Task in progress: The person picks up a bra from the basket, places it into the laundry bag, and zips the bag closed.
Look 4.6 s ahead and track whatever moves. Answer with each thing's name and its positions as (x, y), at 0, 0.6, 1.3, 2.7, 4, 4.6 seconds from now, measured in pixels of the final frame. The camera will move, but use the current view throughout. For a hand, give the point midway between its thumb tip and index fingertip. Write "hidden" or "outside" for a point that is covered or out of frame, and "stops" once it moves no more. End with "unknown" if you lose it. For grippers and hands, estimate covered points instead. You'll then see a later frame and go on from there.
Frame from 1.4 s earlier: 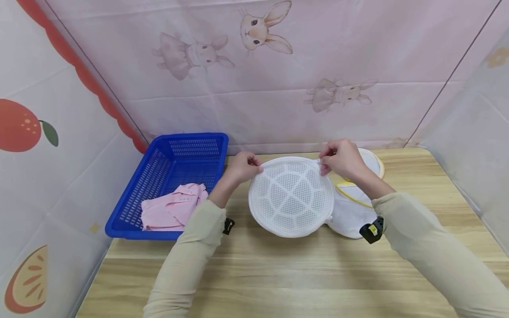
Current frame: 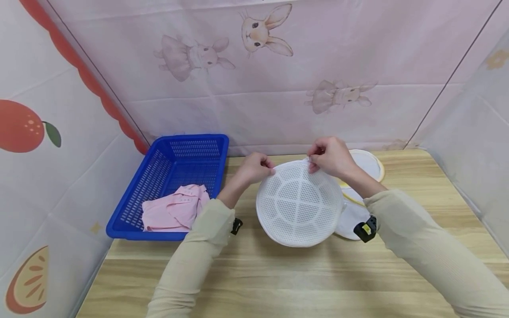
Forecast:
right hand: (305, 158) (317, 161) (316, 162) (309, 159) (307, 157) (304, 156)

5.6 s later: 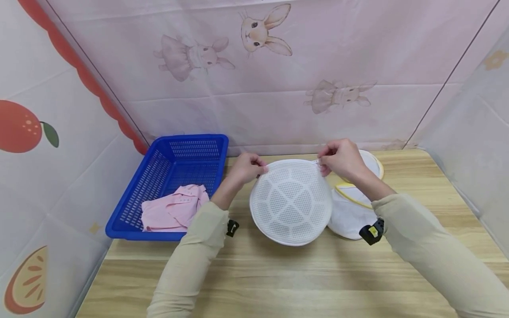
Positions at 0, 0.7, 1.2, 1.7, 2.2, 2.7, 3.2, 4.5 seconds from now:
white round mesh laundry bag: (291, 202) (291, 201) (289, 200) (289, 197) (285, 192) (277, 188) (265, 173) (266, 172)
left hand: (263, 169) (262, 167) (260, 166) (260, 165) (251, 169) (238, 173) (228, 167) (202, 164)
right hand: (315, 160) (318, 161) (319, 162) (316, 159) (331, 165) (334, 179) (336, 182) (385, 181)

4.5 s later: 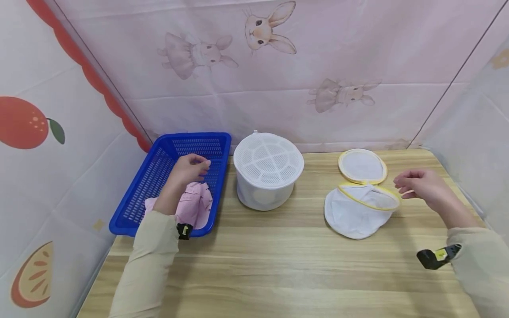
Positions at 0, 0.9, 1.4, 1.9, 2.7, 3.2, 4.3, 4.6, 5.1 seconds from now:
left hand: (205, 162) (169, 173) (150, 187) (144, 197) (149, 204) (154, 202) (164, 201) stops
right hand: (389, 181) (396, 208) (391, 207) stops

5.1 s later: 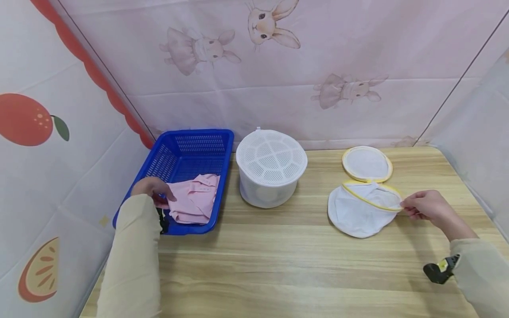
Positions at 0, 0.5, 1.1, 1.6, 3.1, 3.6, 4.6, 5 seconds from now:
pink bra: (192, 199) (193, 199) (192, 196) (193, 187) (191, 164) (193, 152) (224, 130) (243, 129)
left hand: (170, 198) (169, 198) (170, 193) (168, 182) (161, 157) (163, 145) (197, 126) (219, 125)
right hand: (395, 207) (398, 204) (398, 198) (400, 191) (397, 191) stops

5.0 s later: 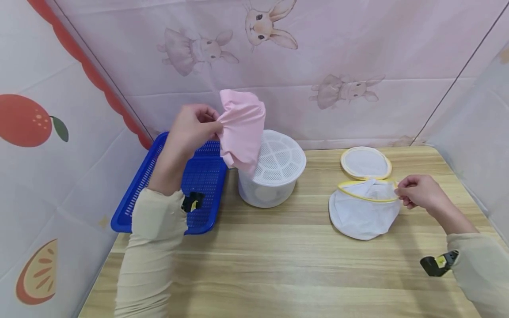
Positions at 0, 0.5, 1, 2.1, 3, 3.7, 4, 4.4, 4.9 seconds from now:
yellow-trimmed mesh laundry bag: (364, 202) (364, 202) (364, 202) (364, 202) (359, 211) (357, 218) (357, 219) (360, 219) (365, 220)
pink bra: (242, 129) (273, 131) (302, 134) (318, 162) (346, 164) (352, 173) (349, 178) (350, 182) (354, 190)
left hand: (217, 125) (246, 129) (272, 134) (293, 153) (319, 157) (321, 171) (317, 175) (320, 176) (328, 179)
right hand: (392, 191) (392, 191) (393, 190) (391, 188) (379, 189) (375, 188) (376, 184) (376, 179) (380, 176)

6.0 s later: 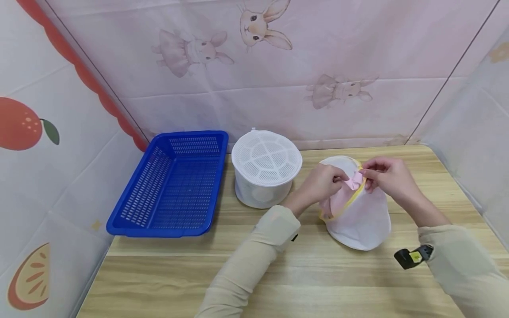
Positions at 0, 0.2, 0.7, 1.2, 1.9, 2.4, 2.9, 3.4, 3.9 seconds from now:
yellow-trimmed mesh laundry bag: (359, 212) (358, 212) (346, 205) (345, 205) (351, 200) (352, 202) (350, 202) (343, 204) (343, 204)
left hand: (340, 182) (343, 185) (329, 184) (308, 203) (323, 185) (322, 179) (318, 181) stops
right hand: (357, 170) (351, 171) (359, 171) (363, 172) (388, 176) (394, 187) (388, 180) (359, 202) (353, 196)

